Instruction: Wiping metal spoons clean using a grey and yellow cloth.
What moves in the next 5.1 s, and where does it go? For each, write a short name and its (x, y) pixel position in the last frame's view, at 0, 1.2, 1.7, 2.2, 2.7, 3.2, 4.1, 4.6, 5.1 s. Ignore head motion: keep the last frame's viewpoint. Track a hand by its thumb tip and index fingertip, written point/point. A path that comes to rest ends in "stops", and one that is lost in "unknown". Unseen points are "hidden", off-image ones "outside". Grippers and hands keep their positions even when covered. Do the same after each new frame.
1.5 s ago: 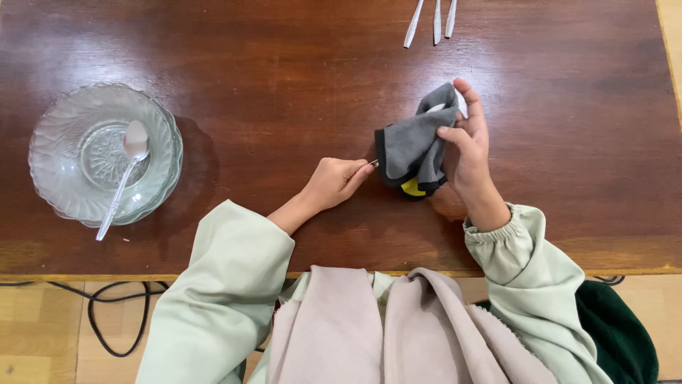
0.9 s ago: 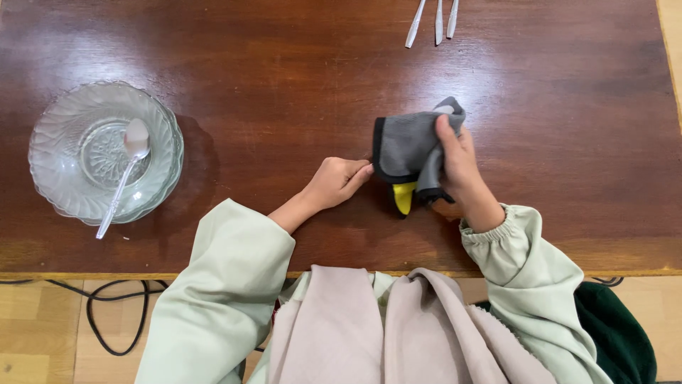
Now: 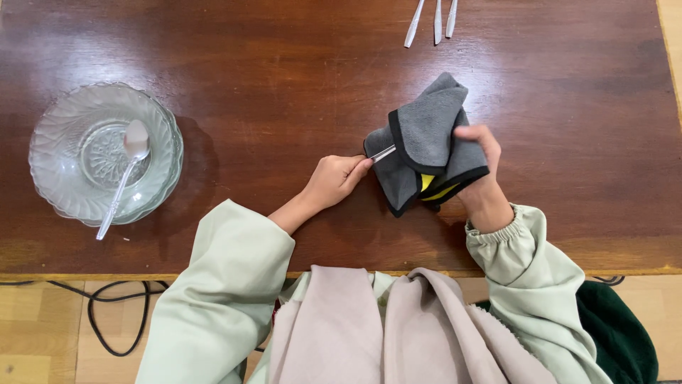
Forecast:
grey and yellow cloth: (428, 144) (420, 143) (391, 159) (387, 165) (384, 167) (413, 149) (390, 159) (411, 145) (448, 130)
metal spoon: (394, 148) (385, 158) (388, 139) (393, 139) (406, 129) (409, 132) (405, 128) (397, 129) (395, 144)
left hand: (368, 162)/(356, 179) (369, 164)/(355, 182) (360, 164)/(346, 182) (362, 175)/(349, 182) (360, 179)/(348, 187) (370, 170)/(356, 187) (363, 175)/(347, 185) (363, 161)/(377, 152) (355, 141)/(356, 156)
right hand: (462, 124)/(445, 112) (448, 109)/(438, 121) (399, 132)/(397, 139) (393, 142)/(396, 146) (390, 149)/(396, 152) (426, 121)/(430, 128) (396, 138)/(401, 140) (423, 118)/(426, 124) (472, 95)/(466, 107)

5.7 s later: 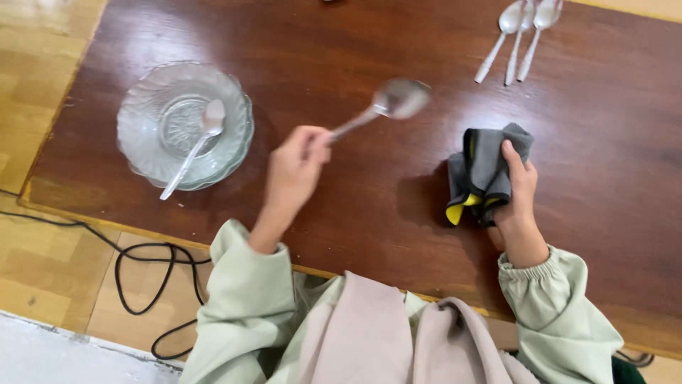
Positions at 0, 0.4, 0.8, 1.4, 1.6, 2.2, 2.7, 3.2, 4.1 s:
grey and yellow cloth: (485, 171) (480, 166) (480, 169) (469, 167) (470, 166) (472, 166) (474, 168) (519, 157) (503, 178)
metal spoon: (362, 117) (159, 127) (178, 138) (168, 149) stops
metal spoon: (498, 45) (498, 45) (498, 45) (498, 45) (498, 45) (491, 52) (479, 61) (487, 96) (470, 162)
left hand: (326, 138)/(329, 136) (137, 159)/(137, 164) (162, 157)/(154, 166) (436, 92)/(450, 63) (477, 87)/(488, 56) (468, 88)/(446, 74) (448, 85)/(436, 77) (443, 116)/(441, 125) (421, 185)/(425, 186)
right hand: (506, 142)/(503, 148) (502, 139)/(499, 144) (505, 147)/(498, 144) (493, 148)/(486, 149) (495, 147)/(488, 148) (497, 146)/(490, 147) (499, 148)/(491, 150) (578, 138)/(556, 130) (514, 162)/(510, 159)

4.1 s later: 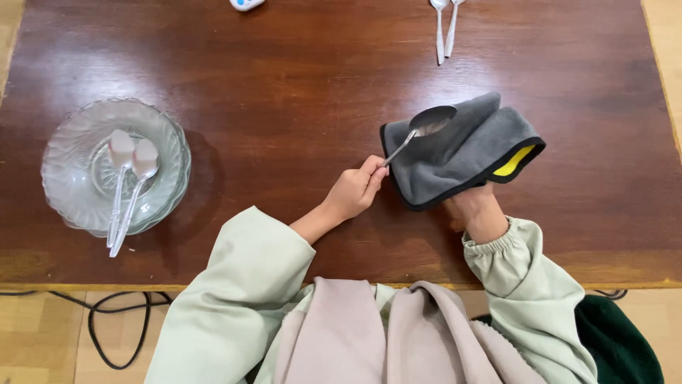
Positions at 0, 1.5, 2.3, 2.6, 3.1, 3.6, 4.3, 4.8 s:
grey and yellow cloth: (460, 151) (443, 145) (418, 158) (398, 174) (396, 176) (447, 143) (403, 171) (399, 174)
metal spoon: (407, 142) (404, 171) (416, 147) (422, 137) (431, 129) (429, 151) (429, 138) (434, 136)
left hand: (383, 171)/(387, 171) (390, 179)/(392, 189) (387, 177)/(384, 189) (384, 181)/(379, 191) (385, 180)/(377, 191) (396, 182)/(385, 196) (389, 184)/(376, 191) (390, 180)/(382, 194)
right hand: (467, 134)/(465, 132) (463, 131)/(457, 130) (432, 136)/(426, 139) (398, 155)/(403, 162) (401, 160)/(402, 167) (449, 118)/(456, 123) (406, 144)/(409, 158) (398, 155)/(404, 169)

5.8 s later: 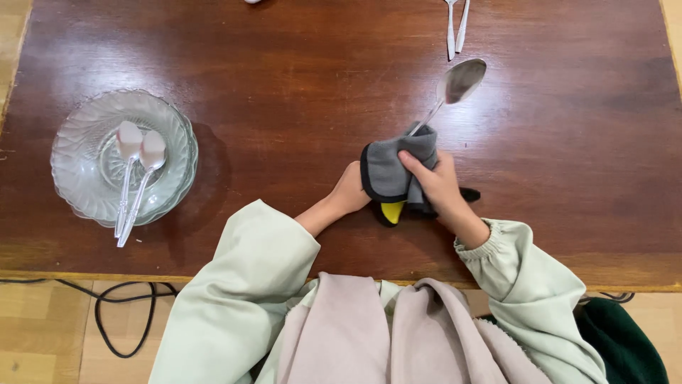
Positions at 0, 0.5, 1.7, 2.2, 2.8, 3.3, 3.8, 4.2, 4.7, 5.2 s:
grey and yellow cloth: (396, 171) (409, 165) (403, 168) (401, 167) (450, 138) (399, 168) (398, 168) (400, 170) (426, 152) (419, 157)
metal spoon: (428, 118) (439, 123) (443, 125) (423, 136) (413, 162) (422, 139) (419, 133) (422, 137) (424, 144) (419, 145)
left hand: (384, 174)/(372, 187) (383, 175)/(376, 190) (397, 171)/(390, 189) (391, 171)/(382, 187) (397, 173)/(386, 193) (389, 174)/(380, 191) (388, 172)/(382, 191) (388, 174)/(377, 191) (395, 174)/(384, 195) (393, 175)/(381, 195)
right hand: (395, 153)/(399, 153) (410, 145)/(414, 149) (401, 149)/(408, 150) (398, 147)/(406, 147) (462, 109)/(463, 119) (401, 144)/(402, 159) (401, 145)/(402, 151) (401, 153)/(407, 149) (437, 127)/(439, 127) (429, 128)/(432, 132)

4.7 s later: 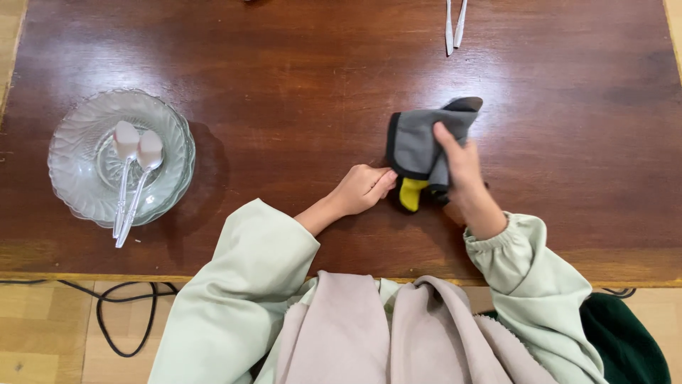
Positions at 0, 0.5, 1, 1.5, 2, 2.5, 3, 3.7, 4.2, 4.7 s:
grey and yellow cloth: (424, 149) (417, 154) (398, 166) (394, 167) (398, 169) (405, 165) (438, 140) (437, 142) (417, 157) (398, 169)
metal spoon: (422, 142) (417, 143) (416, 137) (412, 131) (423, 134) (418, 135) (405, 165) (404, 166) (419, 139) (419, 134)
right hand: (434, 124)/(437, 124) (427, 126)/(430, 129) (400, 141)/(406, 151) (396, 145)/(402, 151) (395, 151)/(404, 149) (407, 138)/(414, 137) (456, 114)/(458, 120) (444, 118)/(450, 123) (423, 126)/(426, 135) (394, 152)/(401, 158)

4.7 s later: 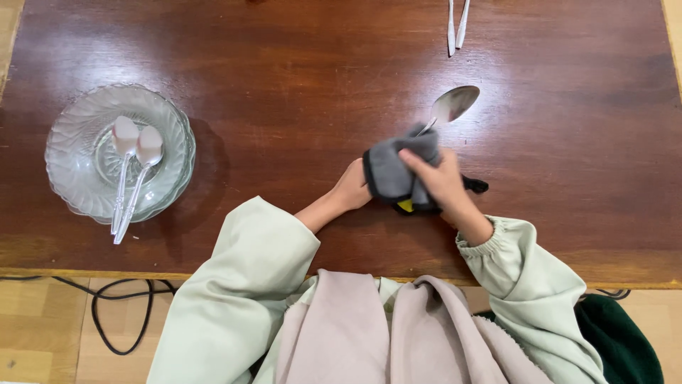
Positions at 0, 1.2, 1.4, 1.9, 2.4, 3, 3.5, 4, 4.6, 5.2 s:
grey and yellow cloth: (399, 169) (405, 161) (402, 164) (419, 157) (447, 141) (432, 152) (429, 155) (414, 159) (384, 182) (394, 177)
metal spoon: (420, 133) (361, 164) (358, 167) (370, 161) (383, 151) (381, 157) (379, 159) (372, 163) (396, 157) (399, 156)
left hand: (387, 165)/(380, 190) (338, 164)/(317, 192) (344, 165)/(322, 191) (343, 160)/(324, 191) (347, 158)/(335, 187) (349, 164)/(333, 187) (350, 163)/(334, 188) (353, 164)/(338, 189) (363, 184)/(340, 196) (362, 176)/(348, 199)
right hand: (395, 151)/(402, 157) (402, 143)/(407, 142) (398, 151)/(404, 148) (414, 142)/(419, 141) (458, 118)/(460, 127) (435, 132)/(440, 137) (426, 134)/(432, 137) (410, 136)/(416, 135) (379, 165)/(388, 165) (395, 148)/(399, 149)

